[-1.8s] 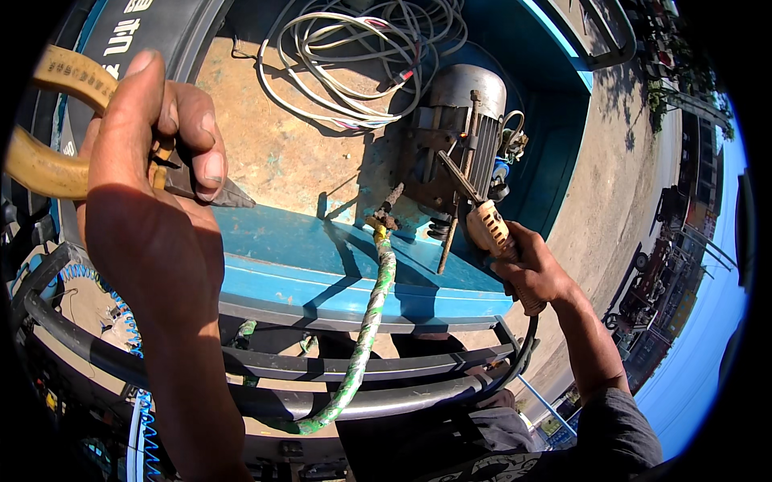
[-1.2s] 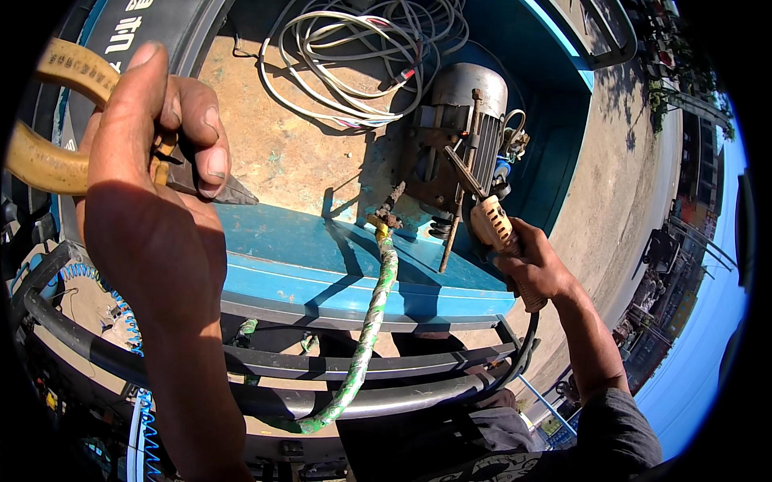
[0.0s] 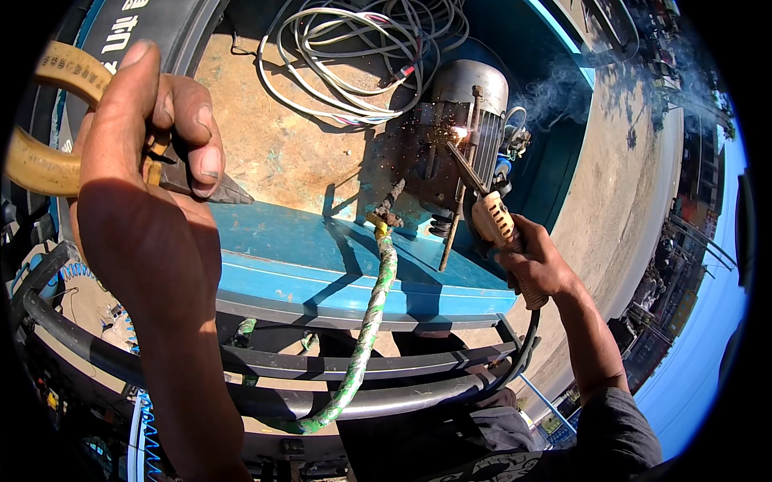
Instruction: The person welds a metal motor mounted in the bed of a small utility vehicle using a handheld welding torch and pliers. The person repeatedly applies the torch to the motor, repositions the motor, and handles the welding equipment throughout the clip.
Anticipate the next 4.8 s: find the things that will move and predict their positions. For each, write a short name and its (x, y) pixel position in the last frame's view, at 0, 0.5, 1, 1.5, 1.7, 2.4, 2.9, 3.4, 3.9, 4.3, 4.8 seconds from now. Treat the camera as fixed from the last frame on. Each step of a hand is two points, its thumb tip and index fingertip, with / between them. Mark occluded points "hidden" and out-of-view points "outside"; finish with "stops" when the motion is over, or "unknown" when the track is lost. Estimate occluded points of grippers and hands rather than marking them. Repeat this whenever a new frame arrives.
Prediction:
left hand: (127, 72)/(156, 113) (126, 74)/(158, 112) (131, 73)/(158, 113) (124, 75)/(158, 112) (130, 76)/(162, 113) (143, 64)/(161, 107) (137, 66)/(160, 108) (136, 67)/(161, 110) (135, 69)/(161, 116) (136, 71)/(161, 118) (135, 76)/(161, 120)

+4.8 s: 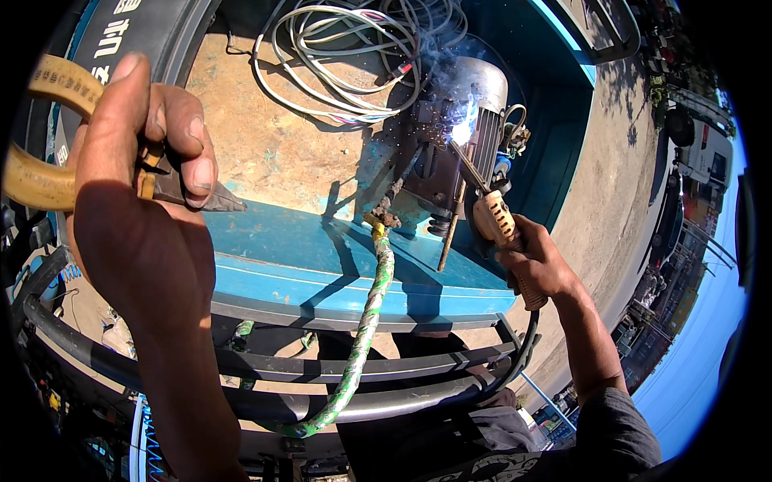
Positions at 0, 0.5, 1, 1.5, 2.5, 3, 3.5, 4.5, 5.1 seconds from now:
beige welding electrode holder: (495, 218) (494, 217) (491, 219) (493, 218) (494, 218) (489, 226) (490, 226) (538, 231) (550, 241)
yellow-handled pliers: (84, 155) (84, 157) (82, 152) (84, 157) (85, 164) (89, 140) (96, 131) (88, 138) (107, 113)
left hand: (117, 83)/(145, 127) (115, 83)/(145, 126) (111, 80)/(143, 121) (111, 82)/(145, 127) (112, 92)/(148, 132) (126, 69)/(147, 113) (144, 51)/(158, 110) (125, 71)/(160, 104) (139, 51)/(152, 97)
right hand: (500, 259)/(498, 225) (498, 257)/(498, 226) (497, 257)/(497, 224) (496, 258)/(498, 226) (496, 259)/(498, 226) (500, 271)/(495, 228) (498, 270)/(494, 232) (539, 277)/(532, 238) (551, 285)/(543, 256)

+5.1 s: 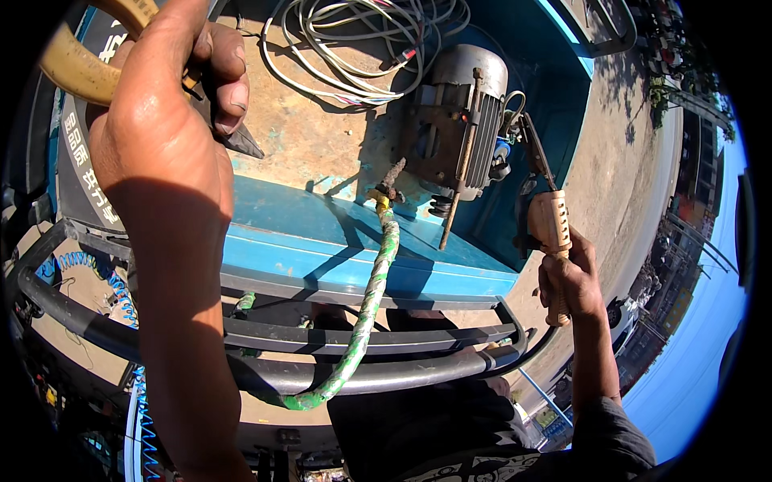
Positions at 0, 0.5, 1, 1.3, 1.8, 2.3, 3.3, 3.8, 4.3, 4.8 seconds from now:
beige welding electrode holder: (549, 221) (564, 236) (576, 272) (577, 292) (578, 315) (574, 299) (577, 288) (579, 288) (571, 287) (583, 282)
yellow-handled pliers: (135, 63) (154, 56) (190, 55) (204, 57) (209, 71) (140, 89) (551, 294) (538, 306) (542, 326) (549, 329)
left hand: (175, 6)/(182, 51) outside/(228, 47) (234, 8)/(240, 43) (251, 11)/(257, 45) (240, 28)/(242, 64) (189, 15)/(195, 69) (560, 275)/(549, 294) (551, 299)/(539, 314) (556, 330)/(546, 330) (571, 348)/(554, 322)
right hand: (550, 262)/(542, 235) (560, 278)/(554, 252) (567, 309)/(565, 279) (568, 327)/(567, 293) (565, 349)/(561, 319) (569, 327)/(560, 303) (574, 312)/(565, 291) (575, 313)/(565, 291) (566, 317)/(561, 293) (584, 319)/(574, 281)

